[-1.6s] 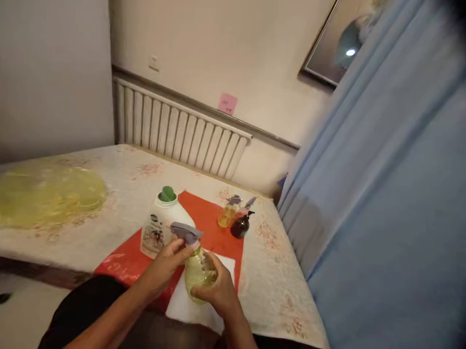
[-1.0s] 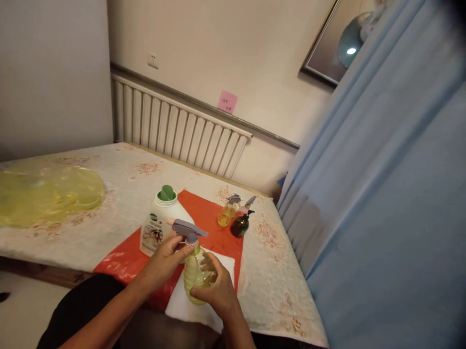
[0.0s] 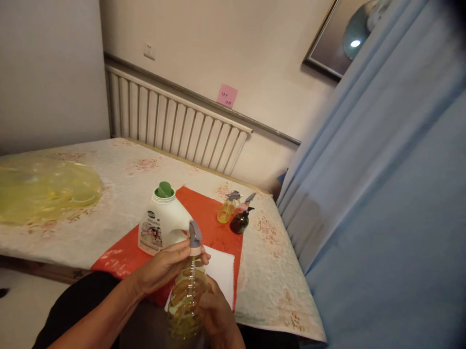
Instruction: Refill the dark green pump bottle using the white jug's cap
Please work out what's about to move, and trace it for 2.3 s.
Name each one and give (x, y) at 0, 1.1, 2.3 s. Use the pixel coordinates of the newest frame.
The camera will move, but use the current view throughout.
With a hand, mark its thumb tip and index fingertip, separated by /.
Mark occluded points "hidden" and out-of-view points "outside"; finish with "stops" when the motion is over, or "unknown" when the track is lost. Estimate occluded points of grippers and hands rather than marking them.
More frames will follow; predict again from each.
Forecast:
clear ribbed spray bottle with grey and pink trigger: (187, 299) (190, 288) (195, 293)
left hand: (196, 247)/(205, 253) (203, 243)/(204, 241) (201, 246)/(202, 242)
right hand: (195, 303)/(184, 278) (200, 295)/(189, 268) (217, 279)/(187, 285)

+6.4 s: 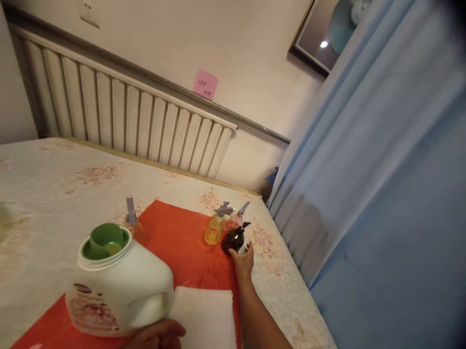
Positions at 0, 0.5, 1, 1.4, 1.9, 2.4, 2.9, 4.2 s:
dark green bottle: (233, 241) (235, 240) (242, 254) (219, 324) outside outside outside outside
black pump head with white tube: (243, 227) (244, 225) (255, 234) (236, 280) (216, 348) outside outside outside
right hand: (232, 247)/(248, 240) (230, 240)/(241, 235) (239, 256)/(248, 243) (215, 340)/(224, 293) outside outside outside outside

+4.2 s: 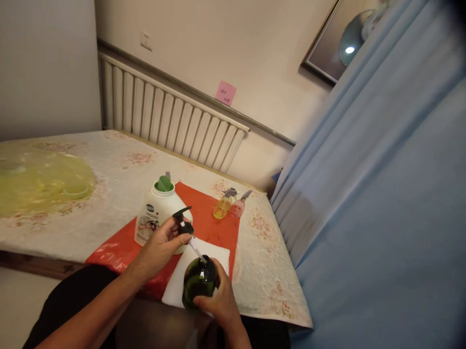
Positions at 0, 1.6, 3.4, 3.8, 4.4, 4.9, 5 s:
dark green bottle: (199, 282) (206, 216) (183, 180) (182, 179) (179, 176) (175, 172) (174, 172)
black pump head with white tube: (183, 223) (112, 260) hidden (113, 260) stops
left hand: (192, 233)/(190, 224) (116, 265)/(119, 256) unknown
right hand: (195, 303)/(206, 260) (202, 226)/(206, 203) (194, 186)/(183, 168) (193, 184)/(181, 166) (191, 181)/(177, 164) (183, 174)/(171, 164) (180, 172)/(170, 164)

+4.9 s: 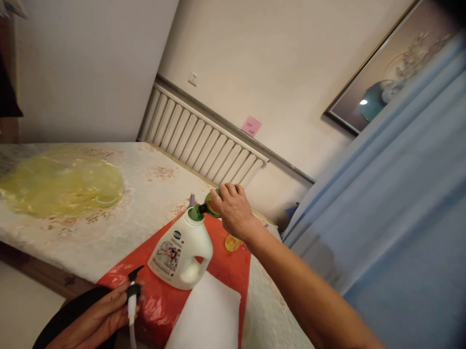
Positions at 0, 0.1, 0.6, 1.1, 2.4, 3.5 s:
dark green bottle: (215, 203) (215, 203) (214, 200) (214, 198) (225, 274) (219, 300)
black pump head with white tube: (133, 288) (134, 288) (133, 288) (133, 288) (158, 233) (196, 263)
left hand: (134, 293)/(141, 282) (134, 293)/(141, 282) (134, 293)/(141, 281) (134, 294)/(141, 282) (189, 254)/(185, 239) (218, 286)/(224, 267)
right hand: (222, 206)/(213, 194) (220, 203)/(212, 194) (213, 204)/(207, 196) (208, 202)/(205, 196) (220, 293)/(234, 256) (210, 328)/(226, 279)

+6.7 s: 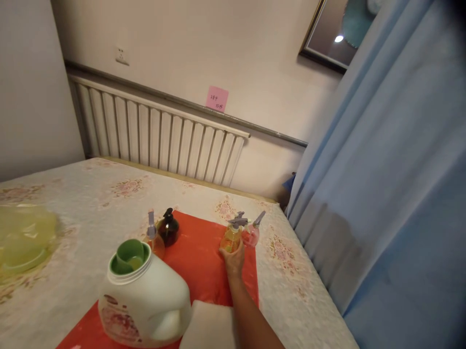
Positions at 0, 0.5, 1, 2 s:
yellow spray bottle with grey trigger: (231, 241) (227, 278) outside hidden

